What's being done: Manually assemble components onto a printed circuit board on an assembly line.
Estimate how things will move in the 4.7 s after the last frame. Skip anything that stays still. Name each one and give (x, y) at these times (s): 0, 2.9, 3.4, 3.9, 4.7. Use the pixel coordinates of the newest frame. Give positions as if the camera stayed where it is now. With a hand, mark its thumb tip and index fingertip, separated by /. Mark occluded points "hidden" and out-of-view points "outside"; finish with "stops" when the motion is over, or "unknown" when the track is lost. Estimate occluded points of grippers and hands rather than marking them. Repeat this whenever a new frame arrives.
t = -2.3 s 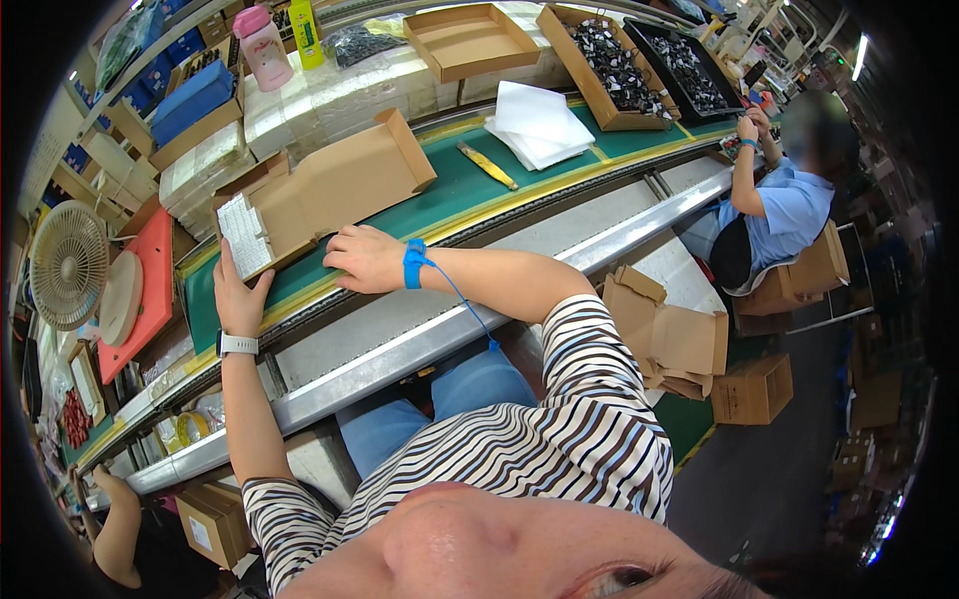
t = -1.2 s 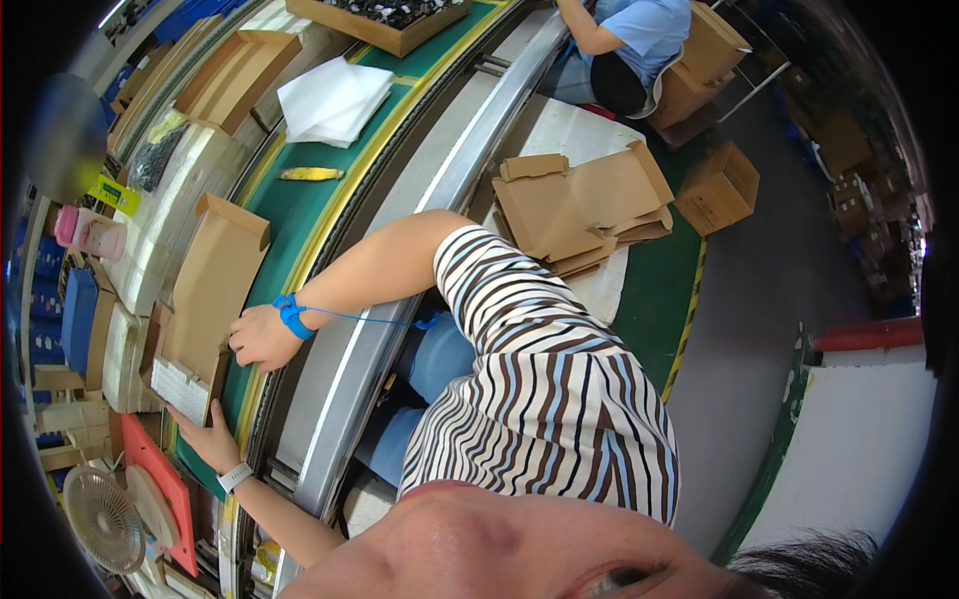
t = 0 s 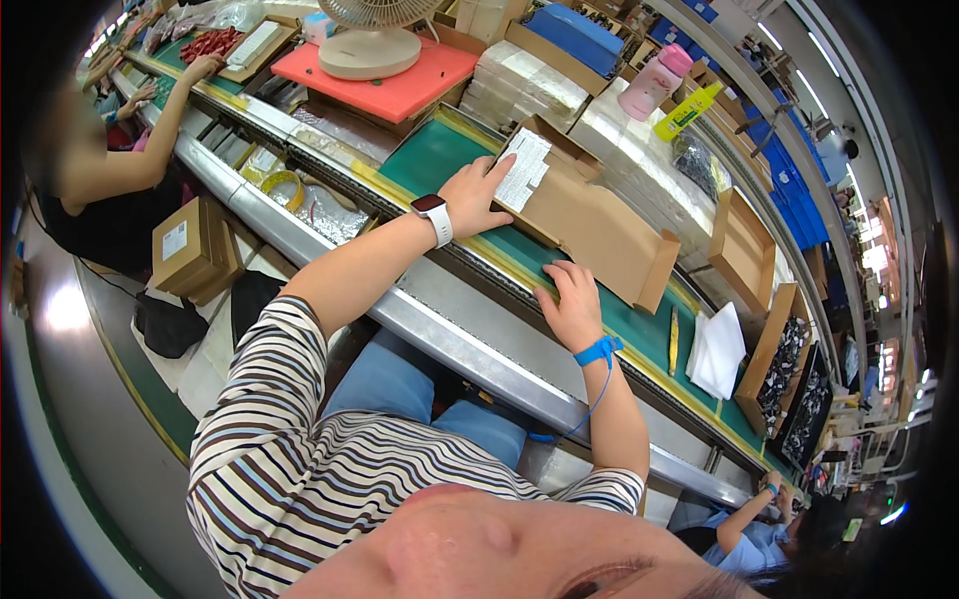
right hand: (542, 291)/(550, 269) (541, 291)/(549, 270) (541, 291)/(549, 270) (542, 290)/(550, 269) (522, 281)/(532, 265)

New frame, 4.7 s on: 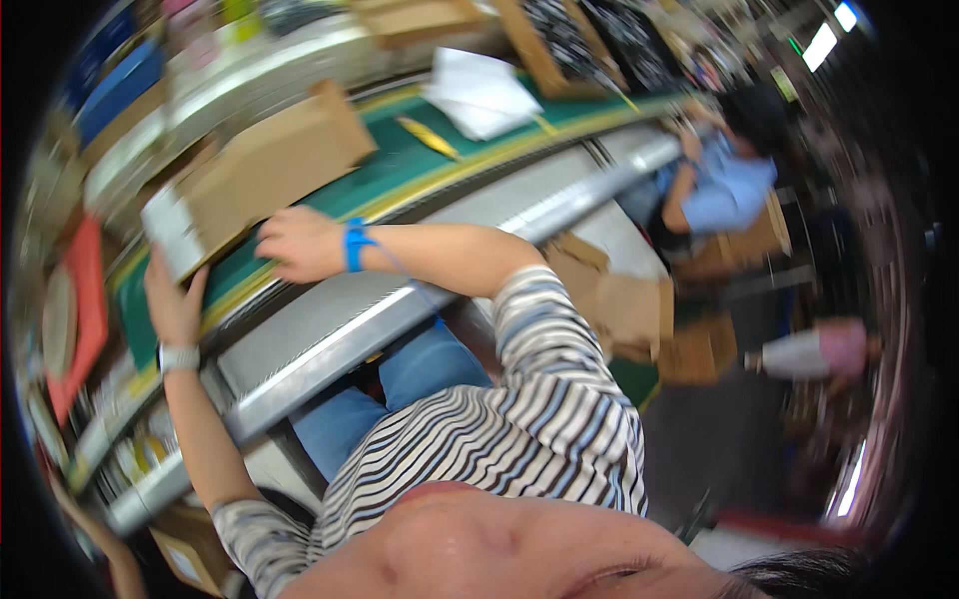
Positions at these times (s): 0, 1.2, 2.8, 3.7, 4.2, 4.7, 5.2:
stack of white foam sheets: (479, 94) (479, 94) (482, 100) (612, 296) (637, 319) stops
right hand: (278, 274)/(268, 256) (271, 274)/(262, 256) (482, 98)/(527, 86) (631, 290)/(635, 286) (387, 345)/(389, 342) (306, 422)/(294, 425) (318, 419)/(305, 421)

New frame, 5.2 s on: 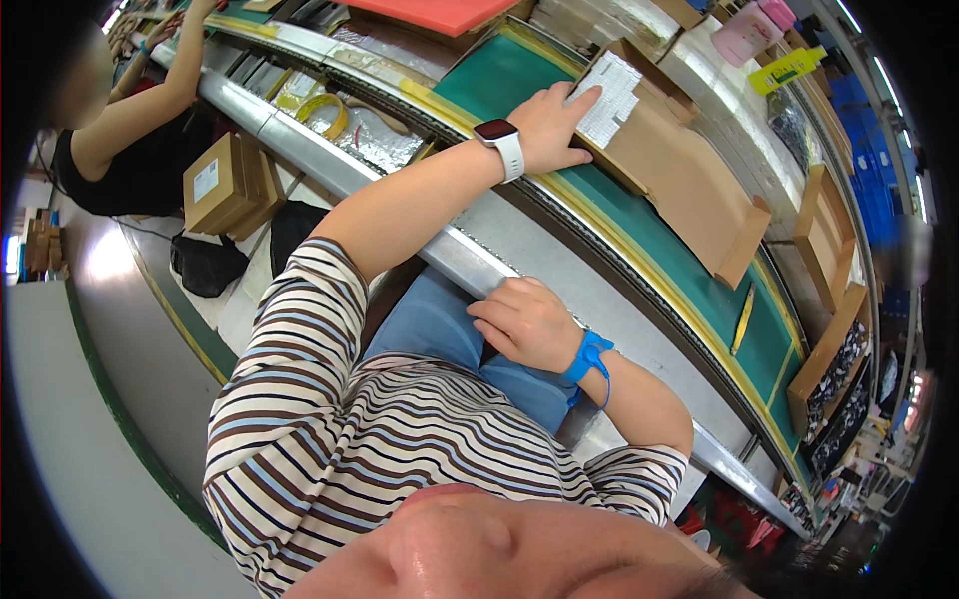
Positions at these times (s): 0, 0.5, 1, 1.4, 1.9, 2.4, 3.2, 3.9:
left hand: (590, 155)/(599, 90) (562, 126)/(575, 73) (564, 117)/(576, 63) (563, 114)/(574, 61) unknown
right hand: (484, 327)/(479, 315) (450, 308)/(451, 298) (442, 280)/(436, 274) (442, 280)/(436, 275) (440, 278)/(433, 272) (441, 282)/(436, 274) (436, 277)/(431, 265) (441, 282)/(437, 273)

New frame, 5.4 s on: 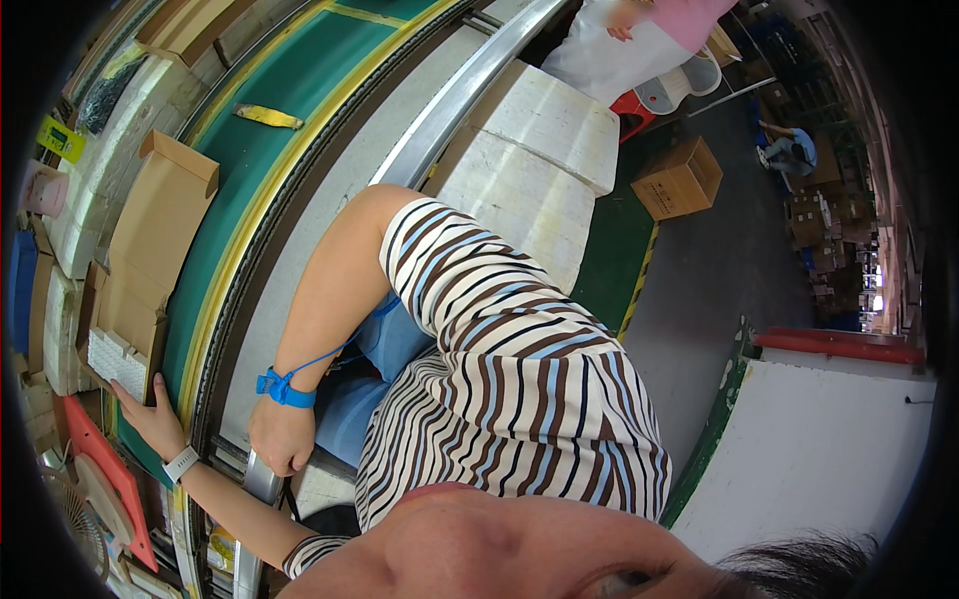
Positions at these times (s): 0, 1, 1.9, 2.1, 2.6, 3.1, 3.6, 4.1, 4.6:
right hand: (296, 472)/(292, 471) (296, 471)/(292, 471) (301, 478)/(291, 472) (297, 468)/(285, 461) (297, 471)/(285, 464) (298, 468)/(289, 461) (301, 469)/(295, 467) (175, 234)/(153, 228) outside

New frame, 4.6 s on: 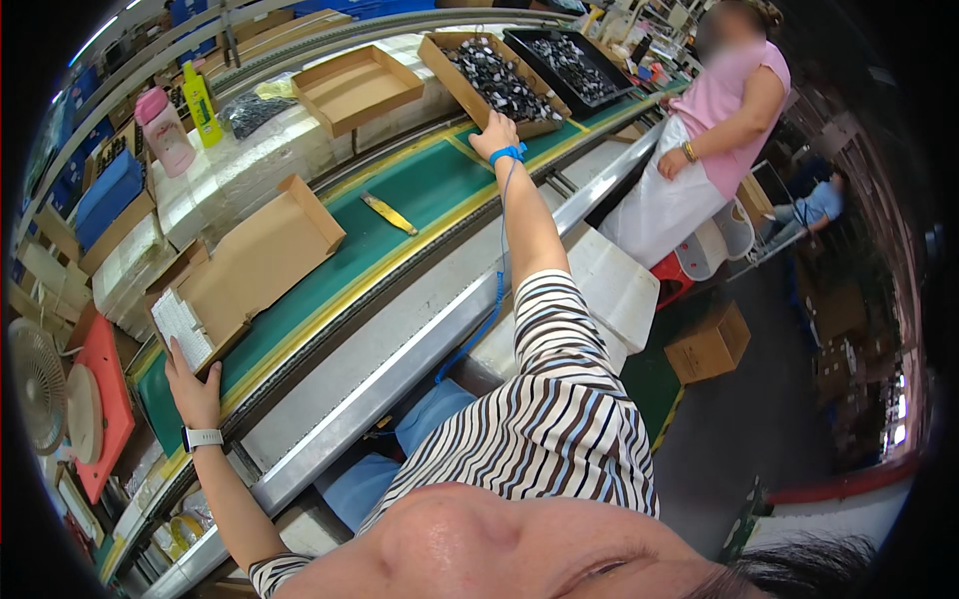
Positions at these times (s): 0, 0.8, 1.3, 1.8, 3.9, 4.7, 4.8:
green circuit board panel with eight red capacitors: hidden hidden hidden hidden (184, 467) (253, 435) (253, 436)
small white component: hidden hidden hidden hidden (217, 274) (202, 287) (205, 280)
left hand: (210, 367)/(169, 335) (205, 357)/(167, 328) (201, 364)/(164, 336) (201, 366)/(164, 337) (138, 498)/(130, 511) (195, 471)/(161, 457) (192, 449)/(158, 432)
right hand: (474, 135)/(492, 111) (309, 364)/(299, 361) (335, 481)/(331, 479) (328, 474)/(322, 474) (215, 273)/(217, 245) (203, 303)/(199, 276) (205, 295)/(200, 265)

